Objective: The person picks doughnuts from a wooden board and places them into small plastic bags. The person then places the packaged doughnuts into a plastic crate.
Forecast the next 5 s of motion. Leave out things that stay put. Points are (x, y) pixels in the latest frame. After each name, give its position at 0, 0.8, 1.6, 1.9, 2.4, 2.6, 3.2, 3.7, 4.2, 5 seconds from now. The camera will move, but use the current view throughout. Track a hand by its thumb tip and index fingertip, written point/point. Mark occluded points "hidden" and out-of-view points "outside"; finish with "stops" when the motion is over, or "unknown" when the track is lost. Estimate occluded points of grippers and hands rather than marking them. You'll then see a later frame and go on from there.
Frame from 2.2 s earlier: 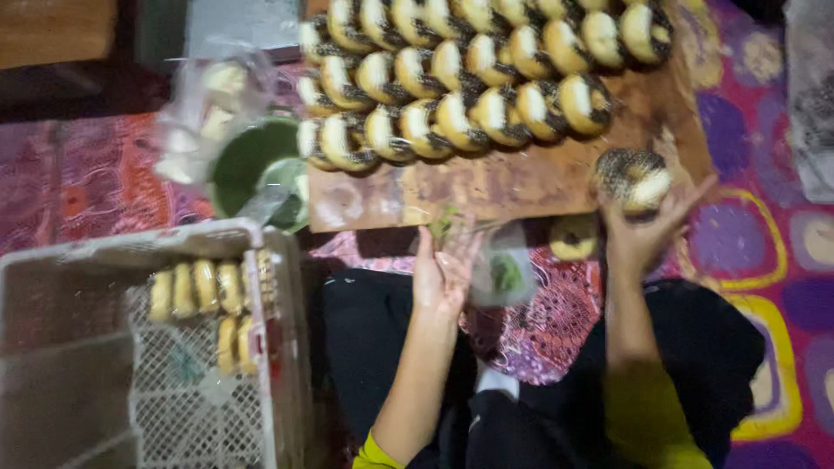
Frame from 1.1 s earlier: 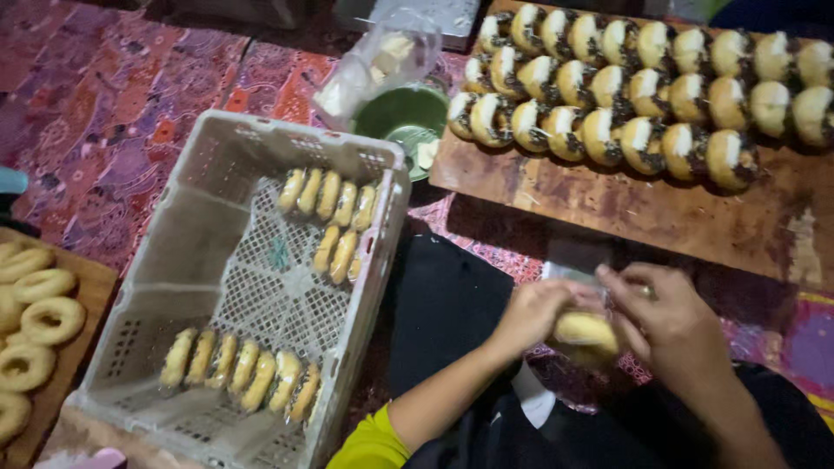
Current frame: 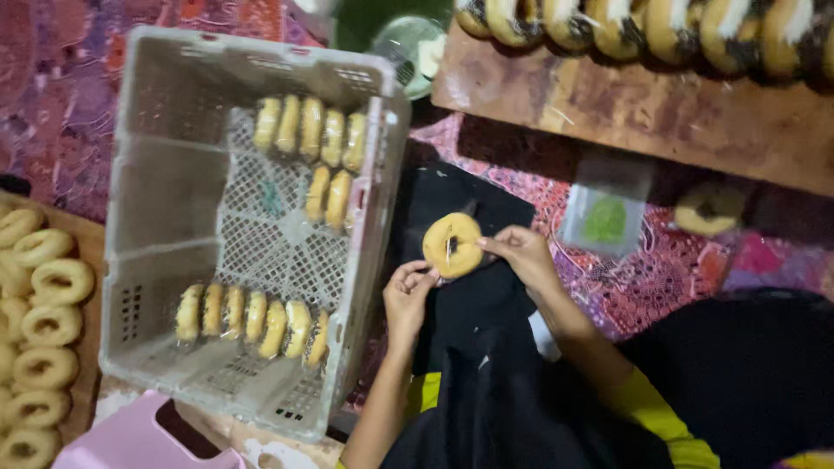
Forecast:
sprinkled doughnut: (453, 245) (727, 212) (727, 212) (727, 212) (727, 212) (727, 212) (727, 212) (727, 212) (727, 212) hidden
sprinkled doughnut: outside outside outside outside (657, 226) (634, 215) (654, 337) (571, 330) (462, 244) (632, 221)
small clear plastic bag: (453, 245) (727, 212) (727, 212) (727, 212) (727, 212) (727, 212) (727, 212) (727, 212) (727, 212) hidden
small clear plastic bag: hidden (619, 223) (558, 190) (579, 181) (633, 205) (637, 224) (659, 337) (572, 334) (462, 244) (635, 221)
left hand: (432, 269)/(428, 261) (588, 229)/(584, 181) (528, 166)/(555, 161) (544, 158)/(575, 149) (637, 191)/(635, 177) (643, 206)/(636, 188) (641, 311)/(650, 303) (560, 281)/(599, 268) (433, 271)/(435, 269) (637, 230)/(617, 203)
right hand: (481, 242)/(487, 246) (594, 188)/(596, 174) outside (795, 152)/outside (661, 262)/outside (689, 274)/outside (685, 320)/(698, 296) (565, 333)/(561, 301) (491, 247)/(489, 247) (687, 229)/(683, 218)

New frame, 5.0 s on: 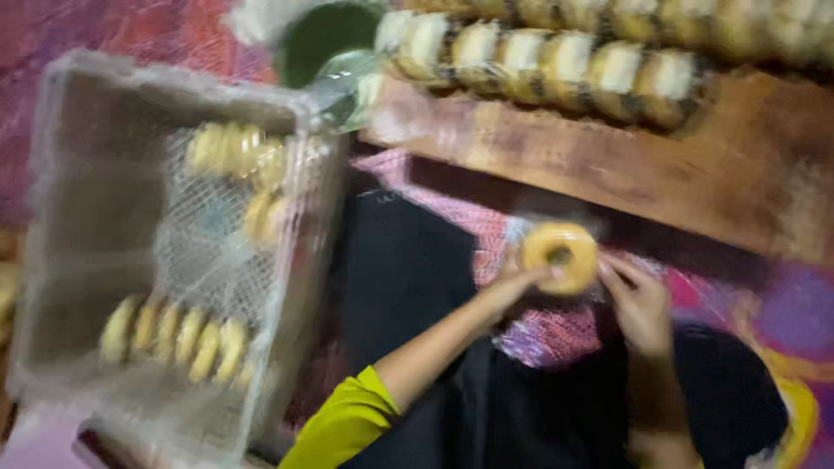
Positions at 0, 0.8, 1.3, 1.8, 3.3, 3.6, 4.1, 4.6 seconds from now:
sprinkled doughnut: hidden (253, 193) (224, 201) stops
sprinkled doughnut: (559, 257) (238, 187) (205, 194) stops
sprinkled doughnut: (669, 87) (669, 87) (669, 87) (669, 87) (548, 235) (536, 231) (549, 326) (535, 370)
small clear plastic bag: hidden hidden (532, 239) (549, 250) (521, 217) (535, 247) (554, 344) (527, 380)
left hand: (557, 265)/(546, 238) (257, 181)/(195, 157) (521, 244)/(515, 202) (527, 255)/(521, 213) (512, 203)/(519, 192) (544, 222)/(542, 210) (549, 307)/(563, 316) (532, 342)/(525, 344)
right hand: (602, 268)/(601, 257) (648, 292)/(664, 279) (553, 232)/(562, 231) (533, 238)/(540, 238) (535, 274)/(666, 223) (559, 286)/(686, 236) (579, 336)/(581, 316) (552, 362)/(560, 341)

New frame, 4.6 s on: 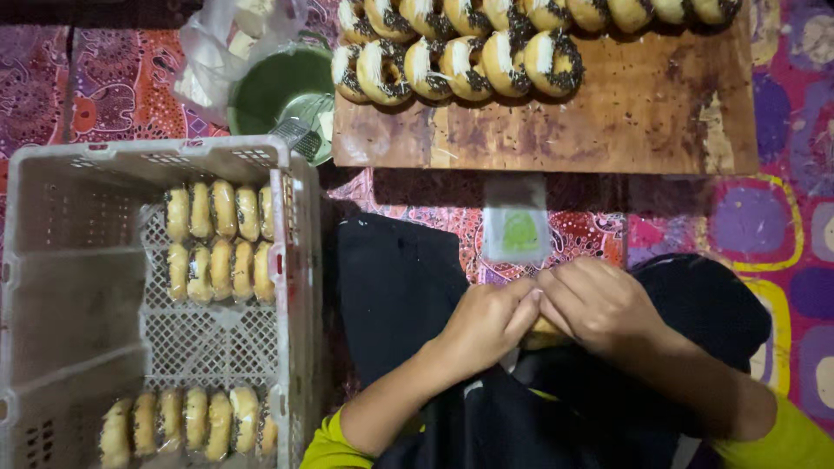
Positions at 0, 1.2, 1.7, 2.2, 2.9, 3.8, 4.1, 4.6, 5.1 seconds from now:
sprinkled doughnut: (545, 331) (434, 287) (608, 224) stops
sprinkled doughnut: (553, 64) (553, 64) (553, 64) (553, 64) (588, 129) (505, 234) (528, 278) (447, 266) (382, 256)
small clear plastic bag: (542, 326) (433, 286) (605, 223) stops
small clear plastic bag: hidden hidden (514, 229) (496, 197) (441, 201) (506, 241) (525, 269) (440, 262) (378, 256)
left hand: (535, 295)/(529, 302) (397, 296)/(398, 289) (504, 242)/(487, 204) (460, 198)/(485, 198) (404, 201)/(433, 190) (490, 225)/(463, 205) (498, 246)/(517, 243) (525, 358)/(532, 347) (364, 286)/(361, 286)
right hand: (557, 308)/(558, 287) (443, 275)/(443, 256) (511, 222)/(513, 212) (508, 239)/(505, 200) (570, 160)/(667, 115) (536, 249)/(546, 213) (555, 258)/(546, 233) (549, 351)/(534, 307) (427, 260)/(422, 261)

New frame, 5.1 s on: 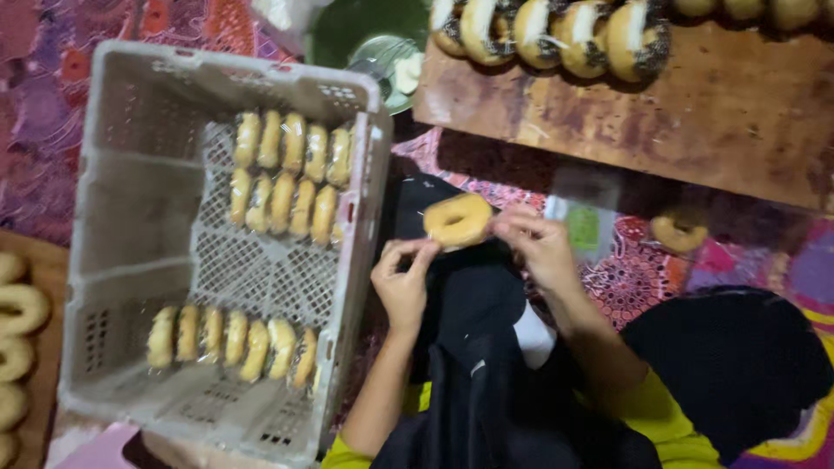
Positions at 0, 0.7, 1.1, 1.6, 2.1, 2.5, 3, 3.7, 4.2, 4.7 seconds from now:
sprinkled doughnut: (457, 220) (698, 212) (701, 218) stops
sprinkled doughnut: (636, 42) (636, 42) (636, 42) (641, 48) (654, 111) (576, 189) (587, 202) (593, 334) (525, 321) (492, 245)
small clear plastic bag: (457, 220) (701, 211) (701, 218) stops
small clear plastic bag: hidden (590, 217) (590, 227) (510, 147) (511, 158) (544, 169) (606, 219) (610, 341) (528, 326) (498, 244)
left hand: (432, 247)/(428, 248) (573, 221)/(560, 183) (564, 227)/(556, 186) (471, 146)/(499, 133) (466, 150)/(495, 135) (528, 156)/(541, 140) (589, 193)/(576, 170) (585, 315)/(601, 310) (501, 259)/(521, 261) (473, 266)/(470, 257)
right hand: (502, 234)/(495, 232) (675, 204)/(699, 211) (571, 204)/(576, 197) (614, 55)/(727, 13) (614, 139)/(745, 90) (568, 231)/(703, 153) (641, 269)/(754, 222) (690, 273)/(716, 260) (552, 273)/(533, 270) (530, 255)/(527, 240)

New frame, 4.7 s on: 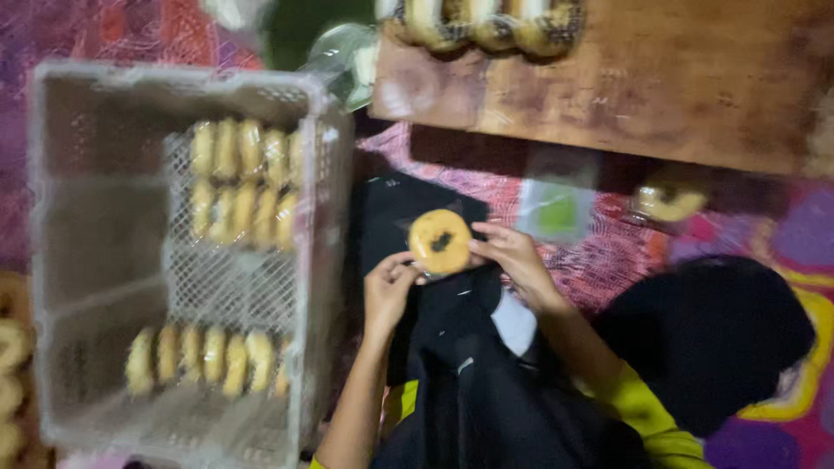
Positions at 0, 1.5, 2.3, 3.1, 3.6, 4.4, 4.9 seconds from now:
sprinkled doughnut: (669, 198) (271, 287) (270, 302) stops
sprinkled doughnut: (440, 242) (246, 276) (249, 302) stops
sprinkled doughnut: (545, 22) (545, 22) (545, 22) (510, 20) (579, 83) (499, 174) (530, 284)
small clear plastic bag: (440, 242) (244, 277) hidden hidden hidden hidden hidden
small clear plastic bag: hidden hidden (522, 209) (361, 159) (437, 149) (499, 181) (528, 265)
left hand: (421, 267)/(419, 257) (278, 272)/(231, 254) (507, 202)/(496, 165) (325, 147)/(348, 135) (391, 148)/(421, 130) (490, 178)/(500, 170) (508, 240)/(532, 243)
right hand: (477, 249)/(475, 233) (624, 237)/(605, 239) (526, 180)/(536, 165) (478, 45)/outside (541, 115)/(657, 48) (504, 233)/(619, 145) (553, 258)/(542, 231)

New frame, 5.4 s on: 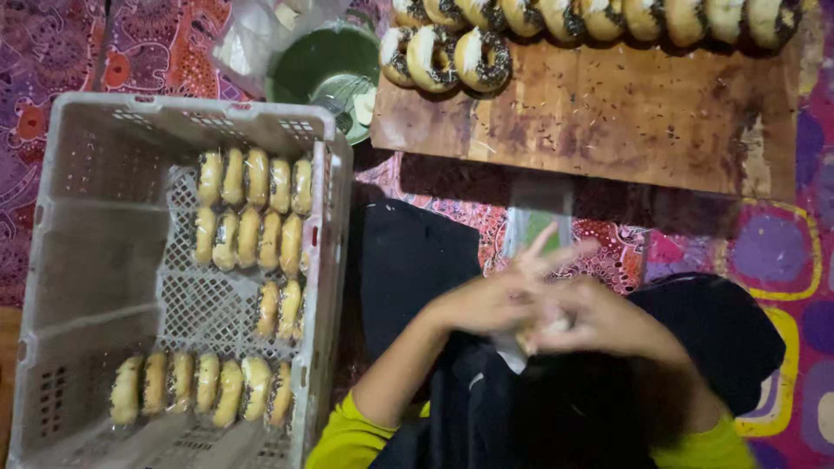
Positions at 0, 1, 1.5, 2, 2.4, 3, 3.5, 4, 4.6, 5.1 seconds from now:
sprinkled doughnut: (541, 328) (511, 267) (625, 249) stops
sprinkled doughnut: (482, 60) (482, 60) (482, 60) (482, 60) (482, 60) (498, 205) (551, 253) (543, 323) (458, 274) (524, 273)
small clear plastic bag: (541, 328) (511, 268) (625, 249) stops
small clear plastic bag: hidden hidden (540, 259) (414, 208) (409, 215) (463, 201) (553, 257) (545, 315) (454, 269) (524, 274)
left hand: (553, 327)/(581, 319) (476, 290)/(465, 267) (520, 266)/(511, 223) (394, 192)/(415, 186) (378, 206)/(404, 190) (436, 189)/(458, 178) (530, 249)/(518, 221) (543, 311)/(554, 304) (423, 270)/(427, 267) (484, 316)/(477, 286)
right hand: (545, 345)/(531, 316) (524, 260)/(527, 245) (519, 233)/(522, 228) (490, 174)/(509, 139) (551, 158)/(599, 101) (505, 243)/(587, 160) (573, 233)/(576, 215) (631, 267)/(641, 241) (493, 249)/(481, 248) (548, 270)/(548, 256)

